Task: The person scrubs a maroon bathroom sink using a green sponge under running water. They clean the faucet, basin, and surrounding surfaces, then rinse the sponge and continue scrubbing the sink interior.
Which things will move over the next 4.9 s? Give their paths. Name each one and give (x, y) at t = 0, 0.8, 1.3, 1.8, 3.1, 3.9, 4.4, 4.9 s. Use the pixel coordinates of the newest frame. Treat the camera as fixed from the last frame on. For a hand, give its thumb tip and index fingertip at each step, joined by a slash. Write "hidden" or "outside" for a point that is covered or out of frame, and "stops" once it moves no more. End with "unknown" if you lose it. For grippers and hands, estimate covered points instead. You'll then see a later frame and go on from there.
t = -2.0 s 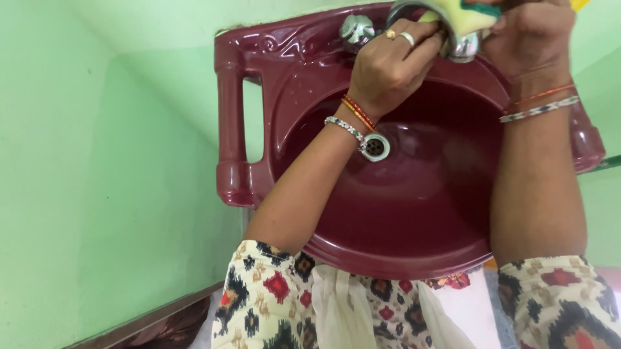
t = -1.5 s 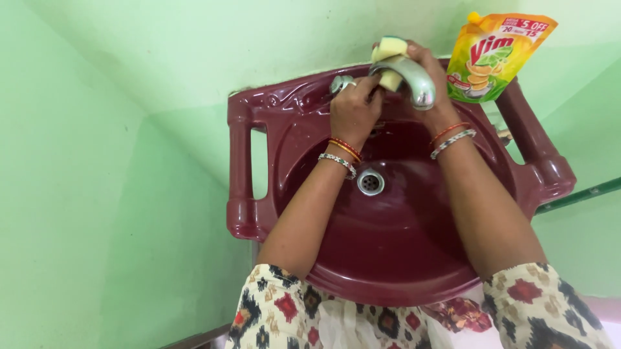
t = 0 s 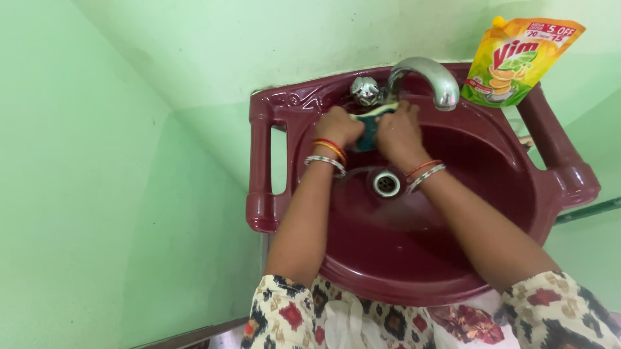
green and yellow sponge: (370, 127) (348, 109) (336, 106) (336, 108) (309, 145) (329, 111) (308, 138) (298, 83)
left hand: (357, 124)/(348, 124) (344, 121)/(343, 105) (336, 114)/(332, 120) (333, 118)/(331, 110) (308, 165)/(302, 154) (331, 127)/(325, 114) (317, 160)/(304, 141) (302, 107)/(292, 90)
right hand: (378, 122)/(389, 125) (369, 128)/(361, 112) (359, 138)/(350, 109) (356, 125)/(352, 115) (323, 171)/(311, 146) (343, 140)/(330, 113) (330, 160)/(307, 139) (310, 106)/(294, 88)

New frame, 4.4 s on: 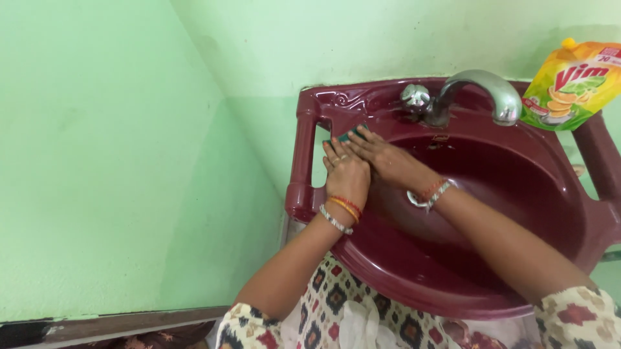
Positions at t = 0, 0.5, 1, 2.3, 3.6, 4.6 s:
green and yellow sponge: (347, 138) (345, 82) (341, 100) (358, 92) (299, 167) (299, 157)
left hand: (353, 161)/(343, 140) (345, 106)/(337, 88) (342, 118)/(336, 105) (357, 114)/(355, 97) (295, 187)/(297, 170) (300, 176)/(299, 159)
right hand: (366, 163)/(347, 139) (353, 106)/(341, 86) (357, 122)/(339, 104) (370, 112)/(367, 102) (318, 189)/(307, 169) (321, 175)/(308, 163)

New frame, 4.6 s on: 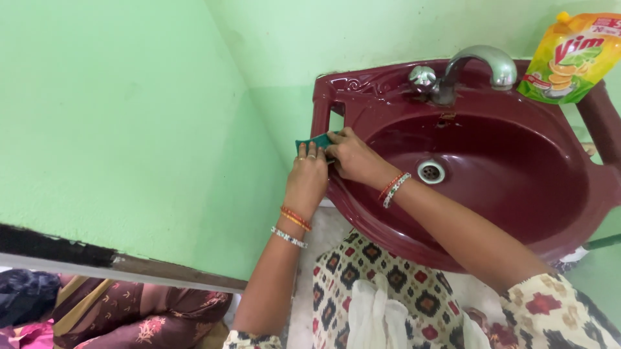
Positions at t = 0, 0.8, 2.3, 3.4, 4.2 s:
green and yellow sponge: (317, 145) (326, 146) (324, 196) (333, 163) (355, 120)
left hand: (318, 164)/(317, 148) (337, 166)/(330, 150) (350, 222)/(335, 200) (359, 177)/(350, 165) (366, 140)/(361, 123)
right hand: (339, 162)/(326, 151) (342, 159)/(334, 149) (342, 204)/(328, 191) (360, 174)/(341, 150) (373, 137)/(363, 118)

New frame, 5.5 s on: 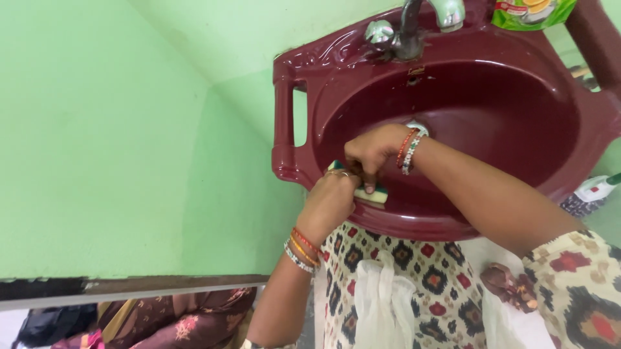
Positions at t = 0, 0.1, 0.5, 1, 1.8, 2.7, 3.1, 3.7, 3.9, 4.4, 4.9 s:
green and yellow sponge: (360, 188) (364, 189) (352, 165) (373, 81) (346, 104) (338, 112) (404, 64) (387, 86) (389, 109) (387, 135) (386, 161)
left hand: (347, 190)/(354, 188) (350, 189)/(352, 189) (343, 158)/(340, 161) (373, 103)/(373, 102) (337, 126)/(340, 129) (341, 130)/(341, 133) (395, 89)/(405, 83) (381, 105)/(382, 102) (377, 117)/(375, 108) (382, 127)/(380, 112) (374, 155)/(374, 145)
right hand: (370, 193)/(363, 179) (371, 195)/(363, 181) (347, 159)/(342, 144) (386, 88)/(390, 77) (357, 127)/(357, 104) (350, 119)/(349, 112) (413, 81)/(421, 74) (398, 116)/(402, 96) (394, 126)/(393, 111) (403, 136)/(387, 119) (400, 161)/(394, 153)

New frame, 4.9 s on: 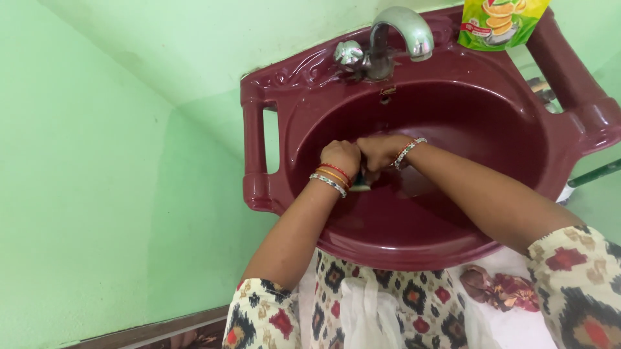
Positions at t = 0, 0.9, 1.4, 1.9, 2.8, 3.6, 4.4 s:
green and yellow sponge: (358, 182) (362, 193) (361, 149) (366, 129) (387, 203) (396, 222) (385, 154)
left hand: (347, 177)/(346, 167) (341, 198)/(339, 173) (343, 144)/(344, 141) (360, 136)/(354, 116) (372, 210)/(370, 198) (381, 228)/(379, 211) (366, 143)/(368, 142)
right hand: (372, 182)/(365, 174) (365, 199)/(369, 184) (369, 151)/(364, 135) (378, 123)/(378, 117) (395, 201)/(384, 192) (405, 230)/(406, 216) (395, 154)/(389, 133)

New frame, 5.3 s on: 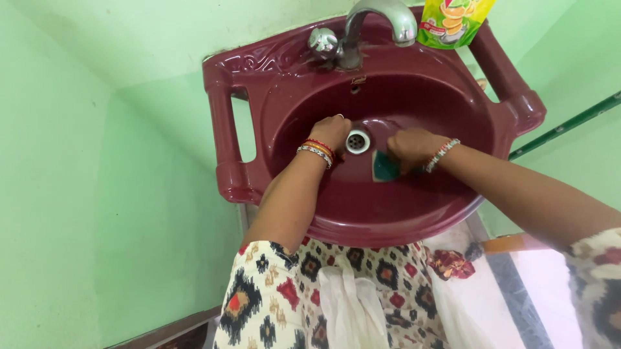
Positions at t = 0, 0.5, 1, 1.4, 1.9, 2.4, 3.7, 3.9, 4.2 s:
green and yellow sponge: (386, 166) (421, 185) (387, 141) (397, 141) (455, 171) hidden (405, 71) (367, 77) (311, 93)
left hand: (342, 159)/(341, 135) (350, 166)/(353, 144) (377, 165)/(370, 143) (386, 147)/(384, 144) (438, 183)/(435, 183) (432, 149)/(431, 150) (397, 96)/(395, 87) (358, 99)/(357, 90) (303, 111)/(303, 106)
right hand: (405, 170)/(402, 161) (430, 189)/(418, 180) (394, 124)/(394, 121) (396, 141)/(395, 125) (464, 164)/(461, 152) (438, 130)/(443, 127) (418, 91)/(405, 82) (376, 93)/(366, 85) (324, 101)/(313, 95)

